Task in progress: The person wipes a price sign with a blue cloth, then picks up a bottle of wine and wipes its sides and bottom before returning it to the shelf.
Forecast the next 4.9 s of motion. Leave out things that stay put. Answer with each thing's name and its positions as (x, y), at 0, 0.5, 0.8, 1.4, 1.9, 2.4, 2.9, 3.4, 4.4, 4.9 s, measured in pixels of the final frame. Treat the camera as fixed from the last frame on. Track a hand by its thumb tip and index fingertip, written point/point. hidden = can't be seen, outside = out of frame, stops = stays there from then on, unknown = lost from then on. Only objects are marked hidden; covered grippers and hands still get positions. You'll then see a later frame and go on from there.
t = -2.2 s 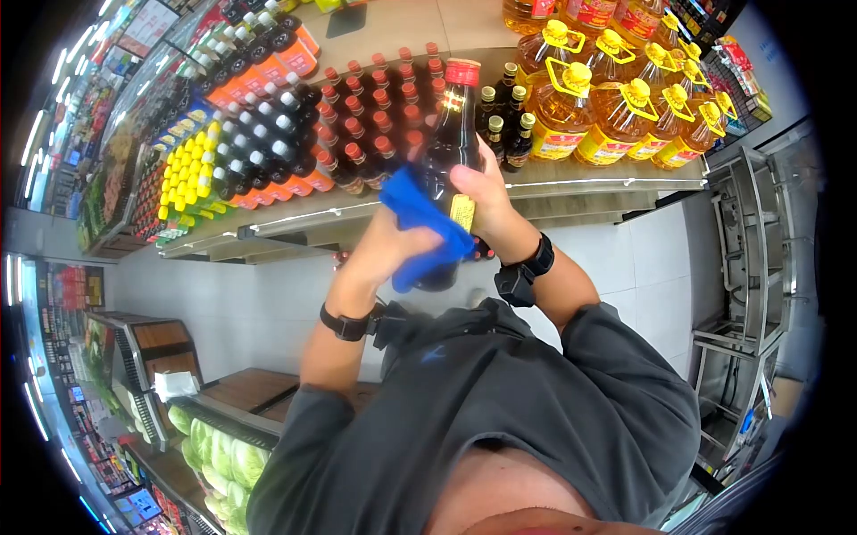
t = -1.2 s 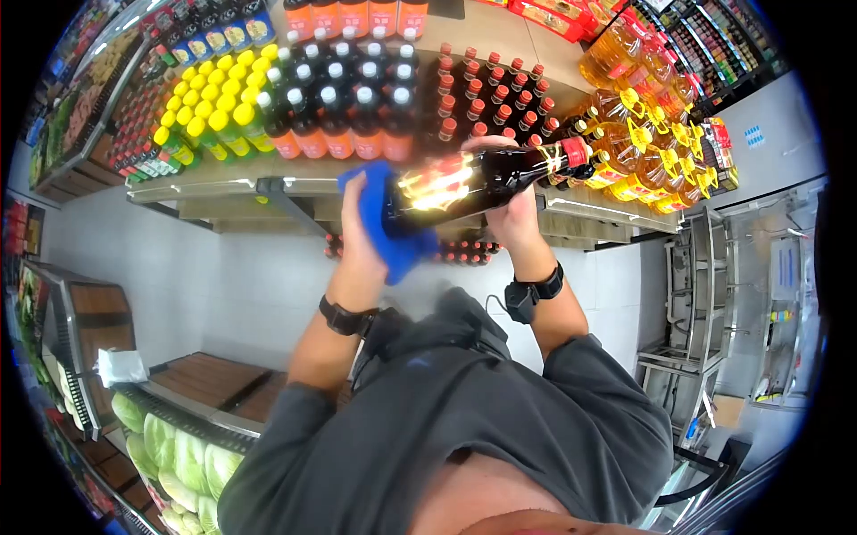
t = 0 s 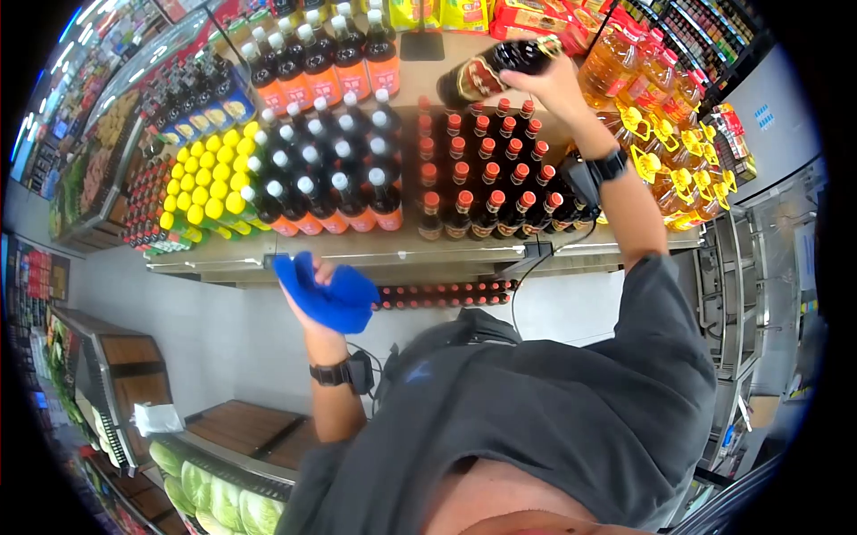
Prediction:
blue cloth: (332, 294) (342, 315) (349, 316) (347, 301) (358, 294) (355, 308) (337, 332) (341, 349) (500, 521) (652, 454)
dark wine bottle with red cap: (493, 71) (454, 49) (430, 57) (421, 61) stops
left hand: (277, 265)/(307, 265) (294, 292)/(321, 296) (304, 298)/(325, 297) (307, 284)/(332, 275) (301, 291)/(335, 268) (315, 311)/(329, 286) (327, 312)/(310, 307) (348, 332)/(325, 318) outside outside
right hand: (505, 75)/(510, 48) (450, 51)/(452, 36) (427, 59)/(431, 38) (418, 73)/(425, 50) (419, 73)/(426, 52) (419, 74)/(427, 51) (424, 73)/(440, 44) (520, 71)/(514, 68) outside (703, 526)/outside

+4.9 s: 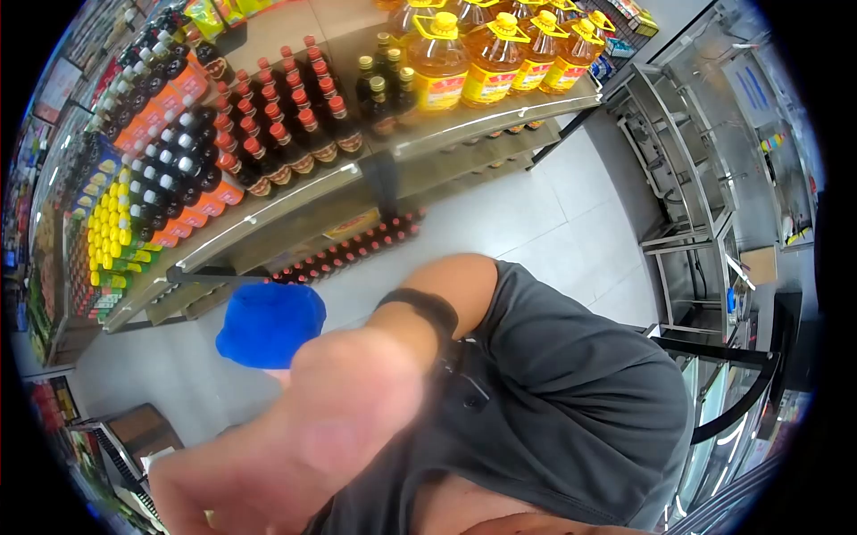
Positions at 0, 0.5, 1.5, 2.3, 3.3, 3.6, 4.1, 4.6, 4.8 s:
blue cloth: (270, 324) (365, 233) (365, 343) (349, 335) (346, 237) (365, 213) (385, 126) (356, 108) (290, 131)
dark wine bottle with red cap: hidden hidden (402, 232) (402, 247) (443, 217) (468, 161) (492, 79) (397, 66) (307, 85)
left hand: outside (387, 200)/(361, 175) (381, 338)/(376, 339) (354, 327)/(354, 327) (356, 257)/(363, 220) (393, 239)/(397, 218) (365, 111)/(415, 98) (384, 139)/(345, 109) (310, 159)/(274, 110)
right hand: outside (444, 234)/(437, 227) (424, 240)/(424, 229) (412, 244)/(420, 244) (500, 181)/(482, 188) (512, 124)/(493, 128) (532, 63)/(517, 70) (427, 58)/(410, 63) (345, 60)/(330, 70)

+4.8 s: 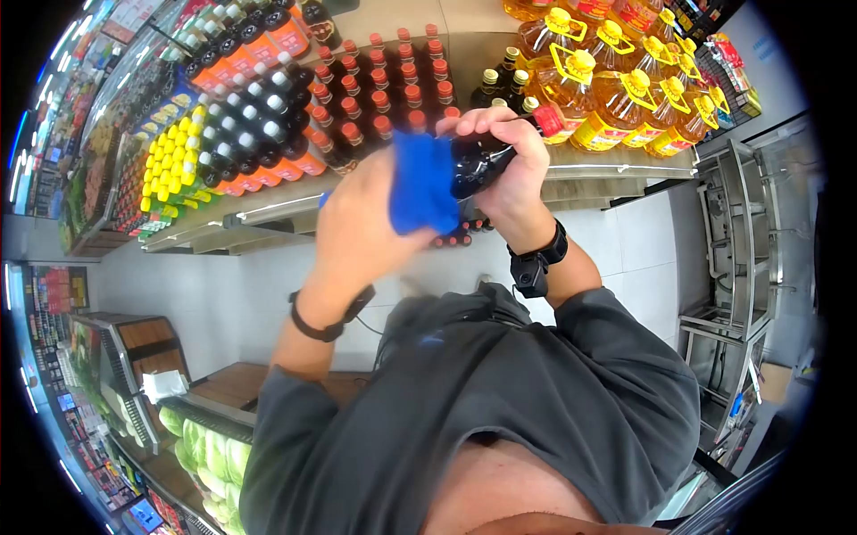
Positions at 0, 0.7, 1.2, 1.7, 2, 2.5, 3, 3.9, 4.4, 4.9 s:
blue cloth: (423, 183) (337, 165) (421, 159) (503, 118) (570, 182) (545, 126) (551, 136) (548, 144) (561, 145) (575, 149)
dark wine bottle with red cap: (469, 163) (334, 145) (453, 146) (572, 91) (601, 111) (640, 118) (632, 113) (638, 125) (639, 135) (641, 111)
left hand: (437, 221)/(409, 152) (355, 208)/(356, 174) (425, 168)/(470, 145) (530, 157)/(529, 107) (486, 84)/(523, 86) (521, 84)/(570, 102) (558, 119)/(582, 141) (551, 135)/(567, 161) (568, 127)/(607, 149) (606, 190)/(598, 138)
right hand: (505, 123)/(485, 129) (365, 99)/(362, 98) (471, 58)/(461, 59) (541, 39)/(534, 37) (577, 40)/(561, 32) (677, 93)/(674, 94) (672, 91)/(669, 92) (666, 92)/(661, 97) (667, 95)/(665, 101) (660, 101)/(652, 100)

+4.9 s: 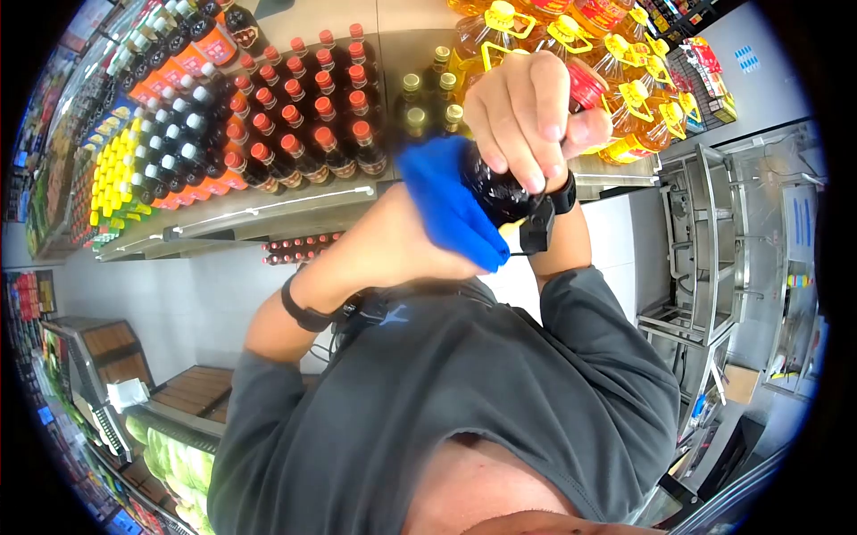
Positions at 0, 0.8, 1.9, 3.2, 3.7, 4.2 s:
blue cloth: (451, 201) (344, 204) (397, 205) (228, 175) (191, 204) (182, 211)
dark wine bottle with red cap: (495, 191) (414, 184) (477, 180) (245, 136) (249, 160) (265, 173)
left hand: (490, 257)/(490, 183) (408, 190)/(379, 134) (465, 216)/(423, 132) (222, 196)/(247, 101) (189, 220)/(226, 85) (210, 225)/(222, 111)
right hand: (581, 136)/(562, 140) (502, 224)/(490, 225) (547, 122)/(550, 109) (342, 206)/(381, 105) (363, 245)/(355, 129) (398, 191)/(356, 145)

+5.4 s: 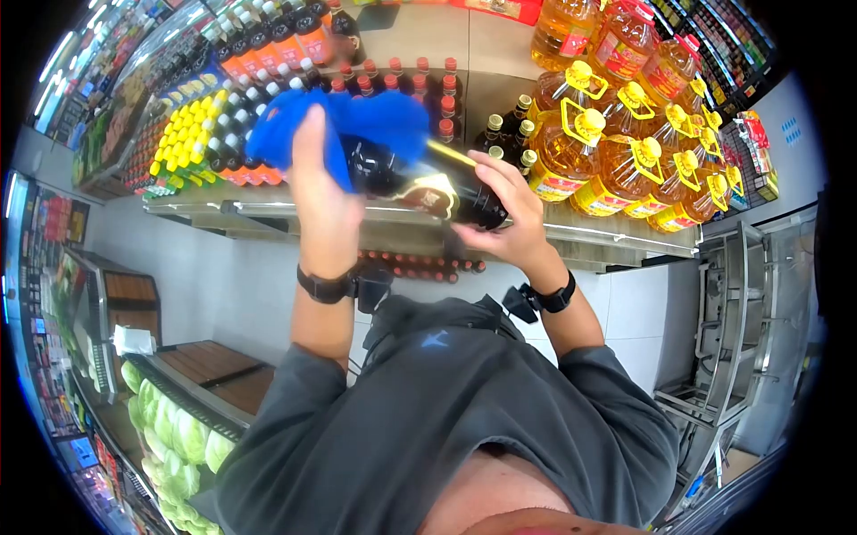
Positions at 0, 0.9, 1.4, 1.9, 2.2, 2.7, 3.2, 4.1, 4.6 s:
blue cloth: (345, 124) (342, 125) (348, 128) (397, 159) (414, 188) (393, 129) (404, 192) (350, 169) (283, 155)
dark wine bottle with red cap: (406, 178) (412, 182) (415, 181) (450, 187) (459, 184) (440, 209) (453, 157) (386, 161) (301, 40)
left hand: (303, 114)/(333, 94) (291, 98)/(318, 89) (302, 104)/(327, 94) (431, 178)/(422, 149) (408, 199)/(431, 163) (354, 101)/(395, 96) (363, 183)/(425, 156) (354, 167)/(408, 170) (272, 142)/(294, 131)
right hand: (458, 225)/(478, 160) (446, 232)/(480, 166) (476, 241)/(475, 163) (461, 243)/(493, 180) (495, 262)/(483, 199) (475, 274)/(484, 207) (506, 229)/(474, 178) (391, 123)/(388, 132) outside

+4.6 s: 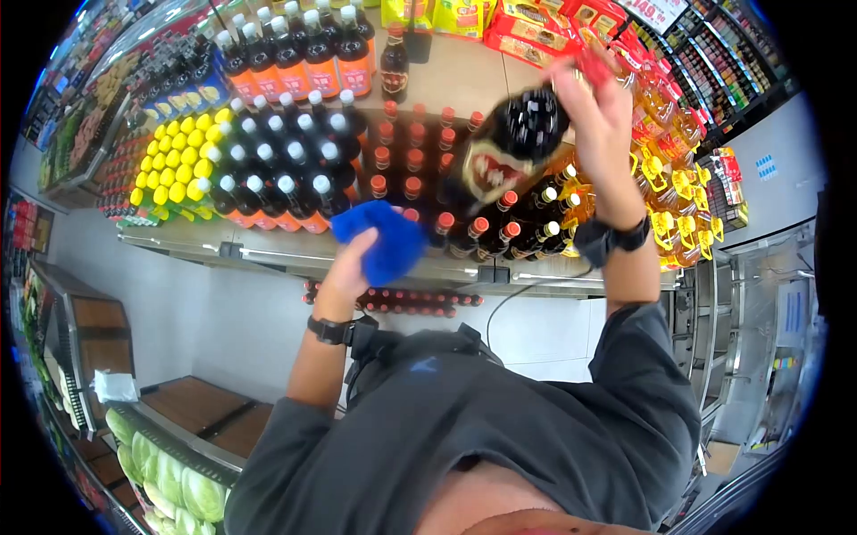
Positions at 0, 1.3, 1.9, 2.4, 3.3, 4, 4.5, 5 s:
blue cloth: (384, 241) (260, 240) (263, 247) (264, 255) (412, 245) (537, 308) (516, 337) (410, 381)
dark wine bottle with red cap: (512, 144) (419, 64) (424, 66) (423, 66) (403, 96) hidden hidden hidden
left hand: (373, 225)/(392, 209) (249, 229)/(262, 216) (253, 239)/(265, 225) (231, 246)/(257, 231) (350, 198)/(427, 198) (495, 303)/(510, 285) (529, 329)/(536, 308) (415, 369)/(425, 351)
right hand: (556, 72)/(548, 78) (417, 42)/(429, 42) (415, 71)/(423, 58) (416, 72)/(448, 47) (443, 268)/(448, 240) (575, 297)/(573, 287) (532, 336)/(540, 298) (450, 375)/(453, 341)

